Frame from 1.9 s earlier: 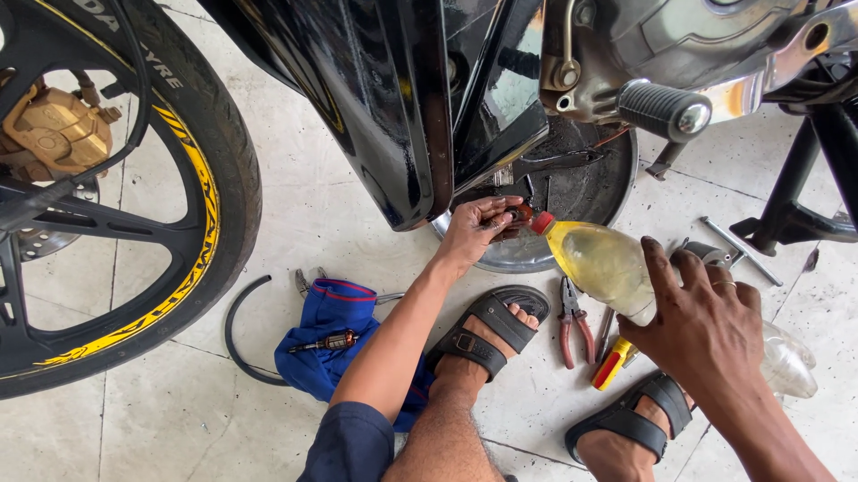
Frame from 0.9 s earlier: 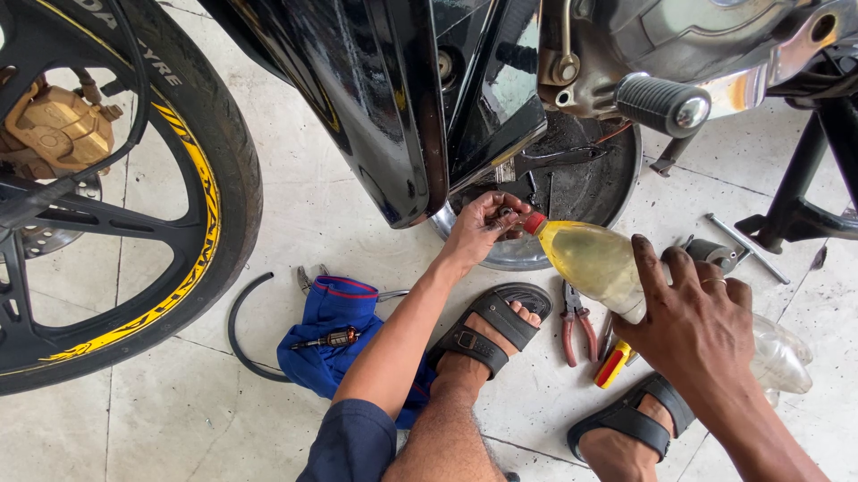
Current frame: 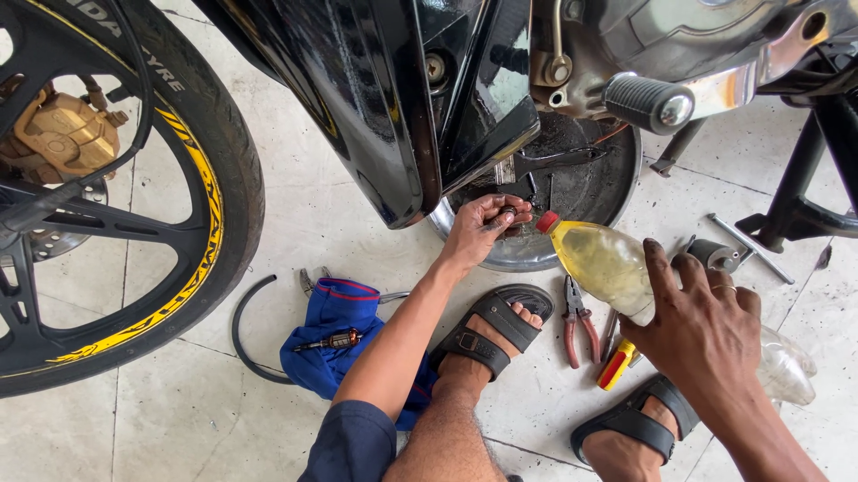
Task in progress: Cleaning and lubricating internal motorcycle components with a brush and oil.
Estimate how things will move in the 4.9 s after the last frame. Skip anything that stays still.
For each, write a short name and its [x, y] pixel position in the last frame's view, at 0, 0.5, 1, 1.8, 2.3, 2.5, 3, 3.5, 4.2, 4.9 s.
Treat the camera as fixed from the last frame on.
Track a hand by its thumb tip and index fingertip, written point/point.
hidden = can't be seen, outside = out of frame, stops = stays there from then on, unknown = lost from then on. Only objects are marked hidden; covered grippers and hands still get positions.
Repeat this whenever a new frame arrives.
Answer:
clear plastic bottle with red cap: [673, 300] [668, 296] [662, 300] [682, 321] [688, 321] [691, 318] [698, 315] [700, 311] [700, 297] [703, 306]
left hand: [514, 220]/[521, 204] [519, 221]/[524, 205] [523, 232]/[529, 208] [517, 212]/[525, 198] [521, 222]/[536, 199] [520, 221]/[538, 200] [520, 227]/[530, 207] [522, 213]/[529, 201] [528, 221]/[533, 211] [518, 220]/[522, 201]
right hand: [618, 316]/[655, 238] [612, 316]/[652, 237] [609, 320]/[640, 239] [623, 336]/[646, 256] [635, 335]/[635, 252] [645, 327]/[635, 249] [652, 333]/[647, 253] [660, 326]/[656, 247] [661, 311]/[672, 229] [659, 312]/[676, 236]

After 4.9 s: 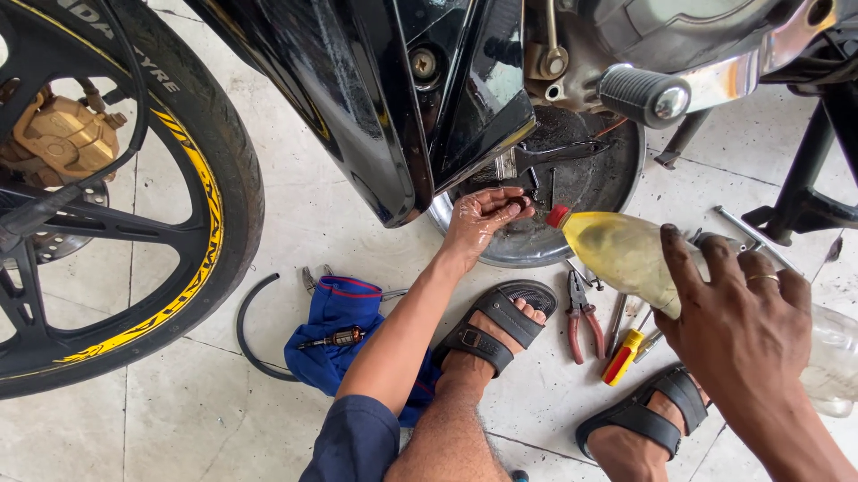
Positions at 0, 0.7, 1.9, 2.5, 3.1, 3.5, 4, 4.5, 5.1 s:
clear plastic bottle with red cap: [708, 295] [692, 306] [670, 304] [689, 293] [701, 287] [807, 345] [800, 367] [793, 352] [786, 338]
small dark ring-shaped part: [519, 204] [519, 178] [518, 177] [513, 199] [518, 195] [523, 193] [529, 191] hidden hidden
left hand: [518, 213]/[522, 194] [509, 182]/[512, 172] [508, 178]/[512, 170] [524, 206]/[524, 187] [514, 201]/[526, 186] [499, 183]/[517, 175] [515, 207]/[528, 196] [371, 305]/[371, 303] [372, 268]/[371, 262]
right hand: [663, 302]/[678, 224] [631, 313]/[652, 244] [609, 325]/[628, 249] [635, 311]/[675, 237] [648, 304]/[737, 261] [748, 319]/[857, 370] [776, 350]/[845, 388] unknown

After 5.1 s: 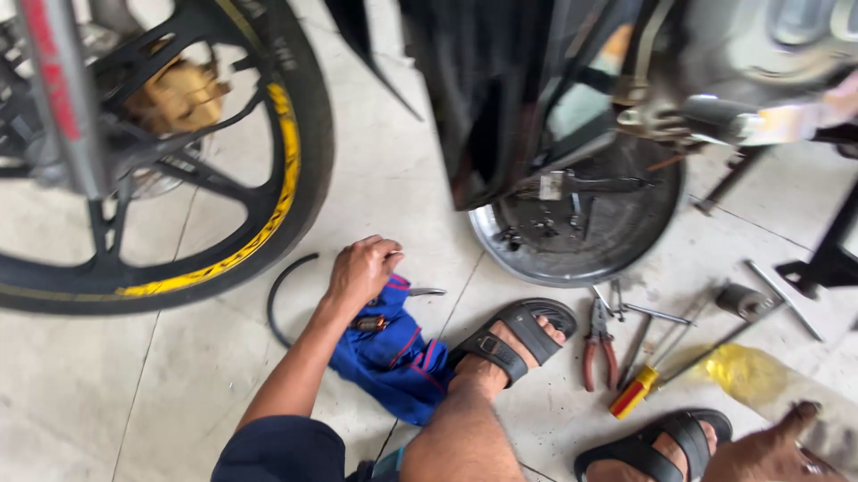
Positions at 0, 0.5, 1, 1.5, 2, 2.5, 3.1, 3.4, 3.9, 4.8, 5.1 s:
clear plastic bottle with red cap: [794, 399] [804, 424] [803, 418] [802, 386] stops
black-handled paintbrush: [590, 183] [590, 183] [590, 183] [590, 183] [600, 181] [589, 189] [593, 208] [595, 206] [598, 196] [616, 212] [604, 206]
small greasy black metal part: [509, 238] [508, 248] [511, 227] [507, 224] [511, 217] [506, 214] [520, 208] [525, 211] [520, 210] [535, 189] [538, 190]
left hand: [401, 257]/[402, 252] [497, 246]/[504, 235] [505, 234]/[512, 221] [509, 239]/[512, 215] [525, 221]/[512, 216] [511, 212]/[502, 207] [533, 229]/[539, 199] [534, 218]/[536, 195] [521, 210]/[525, 205] [534, 195]/[527, 192] [536, 185]/[535, 174]
right hand: [820, 412]/[823, 446] [785, 417]/[850, 464] [740, 401]/[790, 443] [604, 214]/[611, 184] [581, 195]/[601, 171] [561, 183]/[575, 173] [567, 210]/[577, 190] [577, 215]/[575, 196] [574, 202]/[575, 186] [584, 211]/[594, 198] [576, 205]/[586, 194]

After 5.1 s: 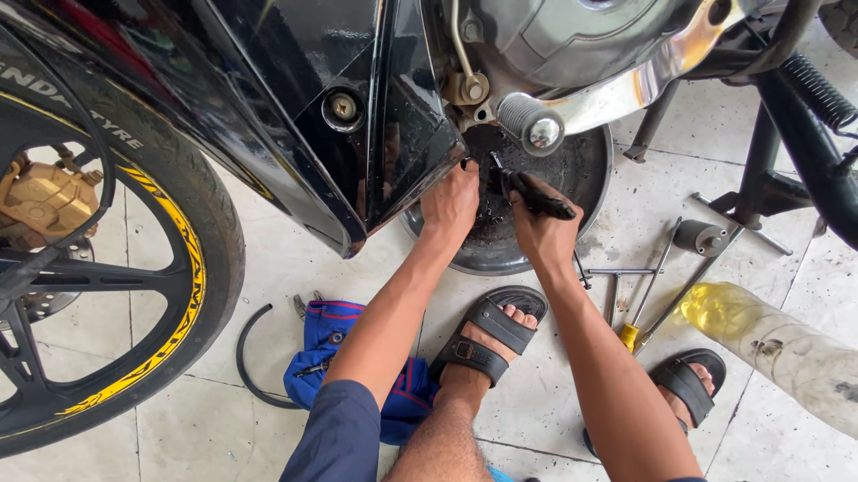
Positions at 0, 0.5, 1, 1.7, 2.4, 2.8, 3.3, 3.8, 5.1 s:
black-handled paintbrush: [532, 195] [548, 198] [521, 205] [517, 208] [527, 209] [532, 206] [525, 209] [520, 212] [508, 209]
small greasy black metal part: [464, 192] [470, 193] [459, 200] [461, 207] [456, 204] [452, 205] [451, 208] [460, 207] [460, 215]
left hand: [469, 179]/[465, 167] [490, 211]/[479, 174] [468, 210]/[462, 180] [476, 216]/[472, 185] [470, 206]/[472, 177] [467, 216]/[466, 186] [466, 217]/[464, 189] [470, 217]/[467, 195] [467, 215]/[470, 203]
right hand: [506, 198]/[514, 184] [509, 208]/[522, 185] [501, 208]/[504, 189] [505, 212]/[499, 193] [506, 215]/[507, 197] [511, 213]/[513, 196] [509, 214]/[510, 194] [503, 211]/[504, 190] [486, 207]/[490, 191]

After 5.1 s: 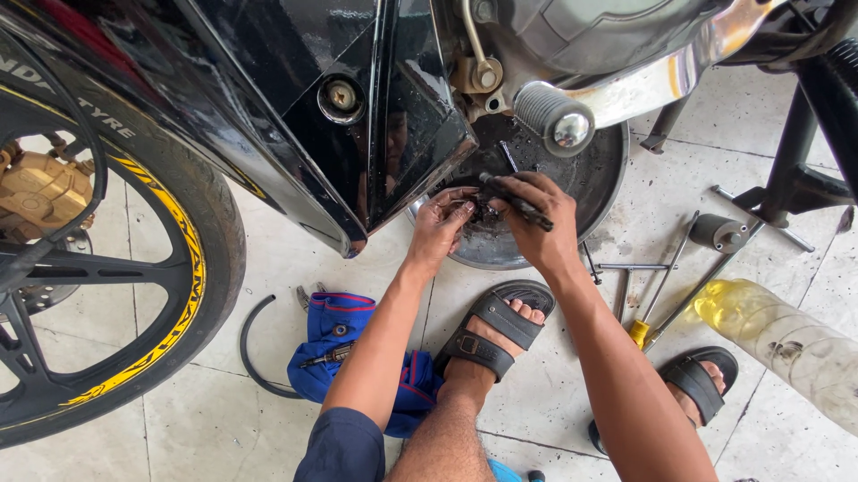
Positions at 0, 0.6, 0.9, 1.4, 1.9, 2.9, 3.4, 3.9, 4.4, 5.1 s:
black-handled paintbrush: [515, 201] [538, 203] [527, 210] [524, 216] [518, 215] [514, 204] [534, 195] [522, 207] [516, 209] [523, 205]
small greasy black metal part: [465, 206] [457, 202] [455, 205] [454, 201] [447, 201] [444, 202] [445, 199] [448, 202] stops
left hand: [472, 207]/[475, 195] [465, 199]/[472, 190] [468, 205]/[478, 192] [465, 210]/[471, 192] [460, 205]/[459, 192] [451, 207]/[451, 194] [450, 208]/[457, 195] [457, 208]/[457, 198] [466, 202]/[459, 194] [451, 199]/[442, 210]
right hand: [492, 199]/[496, 182] [509, 214]/[506, 194] [510, 218]/[506, 203] [506, 214]/[508, 200] [501, 214]/[502, 199] [495, 205]/[498, 193] [504, 199]/[510, 187] [499, 216]/[497, 202] [492, 213]/[496, 200] [493, 210]/[498, 199]

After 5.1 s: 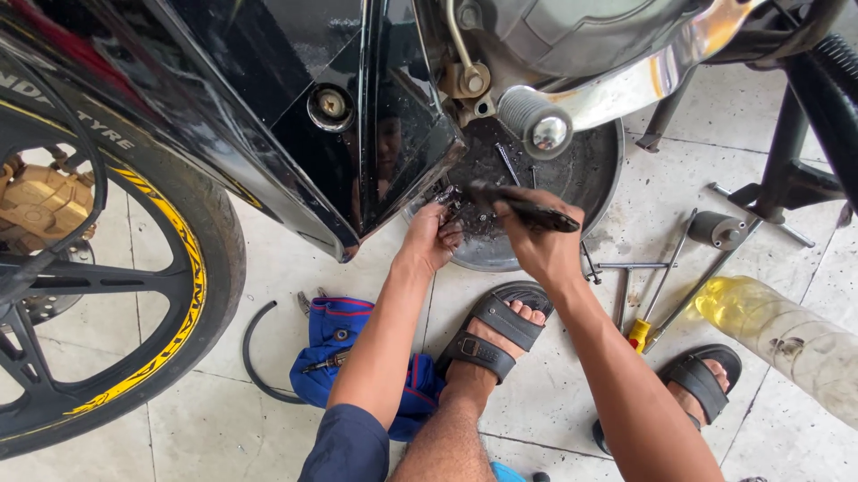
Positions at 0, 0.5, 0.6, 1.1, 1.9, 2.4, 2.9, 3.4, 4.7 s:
black-handled paintbrush: [520, 208] [524, 213] [510, 216] [511, 211] [527, 205] [529, 199] [513, 212] [536, 197] [512, 235]
left hand: [450, 203]/[441, 213] [453, 198]/[446, 212] [455, 200]/[446, 211] [465, 204]/[461, 200] [458, 212]/[462, 201] [454, 213]/[456, 199] [468, 221]/[452, 204] [457, 211]/[457, 203] [446, 188]/[457, 178]
right hand: [490, 213]/[495, 201] [493, 215]/[496, 203] [493, 213]/[496, 201] [501, 216]/[503, 202] [507, 214]/[508, 200] [508, 204]/[507, 192] [501, 216]/[501, 202] [506, 207]/[509, 193] [479, 242]/[483, 228]

